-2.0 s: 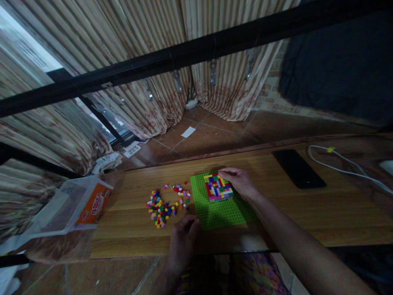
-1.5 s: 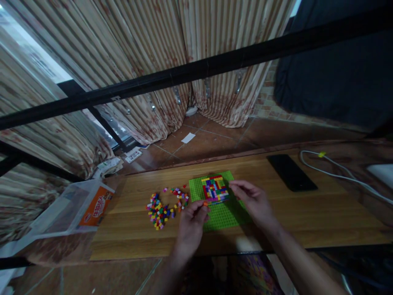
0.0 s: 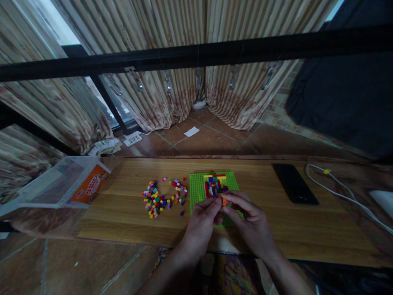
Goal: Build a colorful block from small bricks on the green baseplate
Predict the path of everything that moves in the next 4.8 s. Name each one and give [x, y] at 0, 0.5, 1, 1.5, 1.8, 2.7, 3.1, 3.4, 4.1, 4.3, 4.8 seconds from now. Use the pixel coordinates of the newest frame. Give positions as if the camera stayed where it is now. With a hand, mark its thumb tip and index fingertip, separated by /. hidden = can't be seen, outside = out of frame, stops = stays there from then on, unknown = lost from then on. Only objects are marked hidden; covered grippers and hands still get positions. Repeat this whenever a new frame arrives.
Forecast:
small orange brick: [224, 202] [227, 207] [228, 206] [210, 219] [184, 227] hidden hidden [156, 206] [185, 242] [193, 232] [199, 228]
left hand: [223, 200]/[227, 207] [226, 204]/[228, 215] [224, 204]/[228, 217] [191, 220]/[195, 223] [157, 224]/[159, 218] [155, 223]/[161, 215] [155, 222]/[160, 215] [151, 212]/[155, 206] [168, 226]/[171, 223] [171, 217]/[176, 215] [179, 207]/[178, 205]
right hand: [225, 208]/[221, 198] [229, 215]/[224, 203] [229, 210]/[228, 207] [214, 223]/[210, 221] [187, 226]/[184, 228] [152, 200]/[150, 197] [155, 198]/[154, 198] [155, 207]/[155, 207] [183, 241]/[187, 244] [193, 232]/[194, 225] [200, 227]/[199, 227]

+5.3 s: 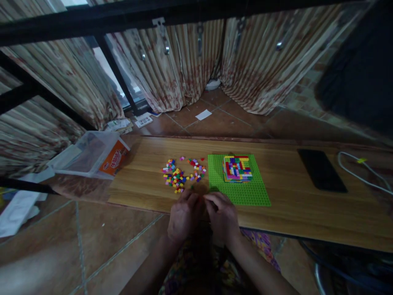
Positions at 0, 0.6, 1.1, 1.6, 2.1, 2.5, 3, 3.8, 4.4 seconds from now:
small orange brick: [204, 197] [200, 200] [200, 200] [199, 200] [201, 199] [208, 201] [234, 165] [230, 164] hidden
left hand: [200, 202]/[200, 203] [198, 204]/[202, 199] [188, 206]/[191, 198] [175, 201]/[178, 195] [159, 185]/[160, 181] [157, 180]/[157, 176] stops
right hand: [208, 201]/[201, 200] [205, 203]/[200, 200] [202, 205]/[197, 198] [200, 202]/[198, 202] [202, 201]/[200, 201] [210, 204]/[206, 203] [237, 168]/[233, 166] [232, 167]/[228, 163] [232, 163]/[233, 164]

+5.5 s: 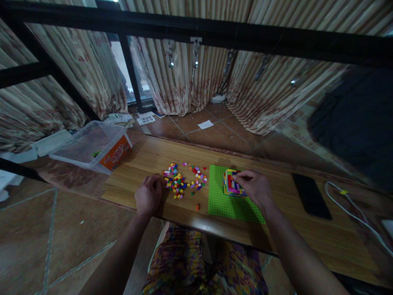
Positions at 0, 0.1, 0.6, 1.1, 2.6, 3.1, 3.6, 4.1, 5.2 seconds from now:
small orange brick: [198, 206] [198, 206] [198, 206] [199, 208] [237, 177] [234, 177] hidden hidden hidden
right hand: [234, 175]/[235, 178] [234, 174]/[235, 178] [212, 208]/[208, 205] [199, 211]/[195, 209] [238, 178]/[235, 177] [236, 177]/[233, 178] [236, 177]/[233, 178] [204, 203]/[199, 203] [195, 190]/[190, 192]

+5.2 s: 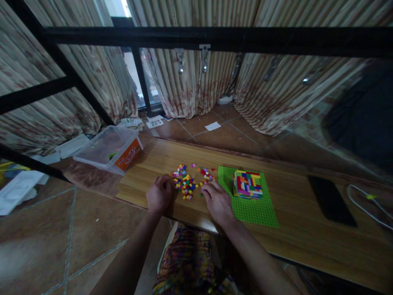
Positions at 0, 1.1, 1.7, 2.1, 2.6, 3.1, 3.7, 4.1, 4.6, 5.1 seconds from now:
small pale pink brick: [201, 184] [244, 179] [244, 179] hidden hidden hidden hidden hidden hidden hidden
small pink brick: hidden hidden hidden hidden hidden hidden hidden [197, 178] [217, 184] [249, 180]
right hand: [205, 190]/[199, 192] [249, 178]/[245, 181] [248, 175]/[250, 170] [246, 175]/[248, 171] [265, 172]/[264, 169] [219, 190]/[214, 188] [205, 173]/[202, 175] [201, 181]/[199, 183] [220, 186]/[215, 185] [252, 181]/[247, 181]

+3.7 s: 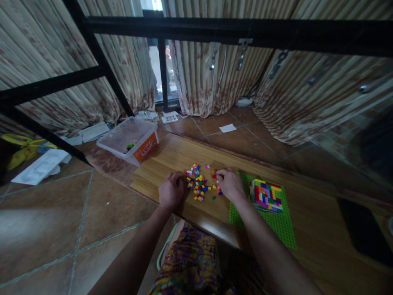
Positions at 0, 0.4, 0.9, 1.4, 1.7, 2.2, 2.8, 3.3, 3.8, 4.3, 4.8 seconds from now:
small pink brick: hidden [210, 180] [234, 190] [268, 191] [267, 191] [266, 190] hidden hidden hidden hidden hidden
right hand: [219, 176]/[215, 177] [214, 184]/[211, 185] [237, 193]/[231, 191] [273, 193]/[265, 192] [271, 191]/[264, 192] [269, 192]/[263, 193] [280, 189]/[282, 182] [266, 186]/[273, 180] [265, 186]/[273, 180] [240, 196]/[236, 190] [220, 193]/[217, 190]

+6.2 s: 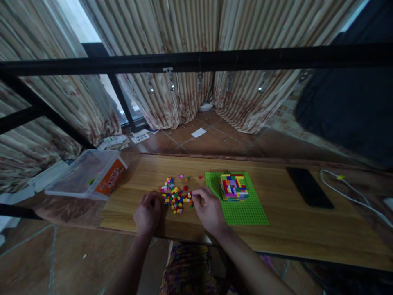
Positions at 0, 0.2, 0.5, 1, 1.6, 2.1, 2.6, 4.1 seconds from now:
small lilac brick: [191, 194] [205, 195] [243, 187] [237, 176] [242, 179] [246, 181] hidden hidden
right hand: [195, 197]/[191, 197] [209, 198]/[206, 197] [247, 189]/[244, 187] [239, 183]/[235, 172] [243, 180]/[239, 169] [247, 181]/[243, 172] [239, 178]/[240, 173] [248, 191]/[246, 190]

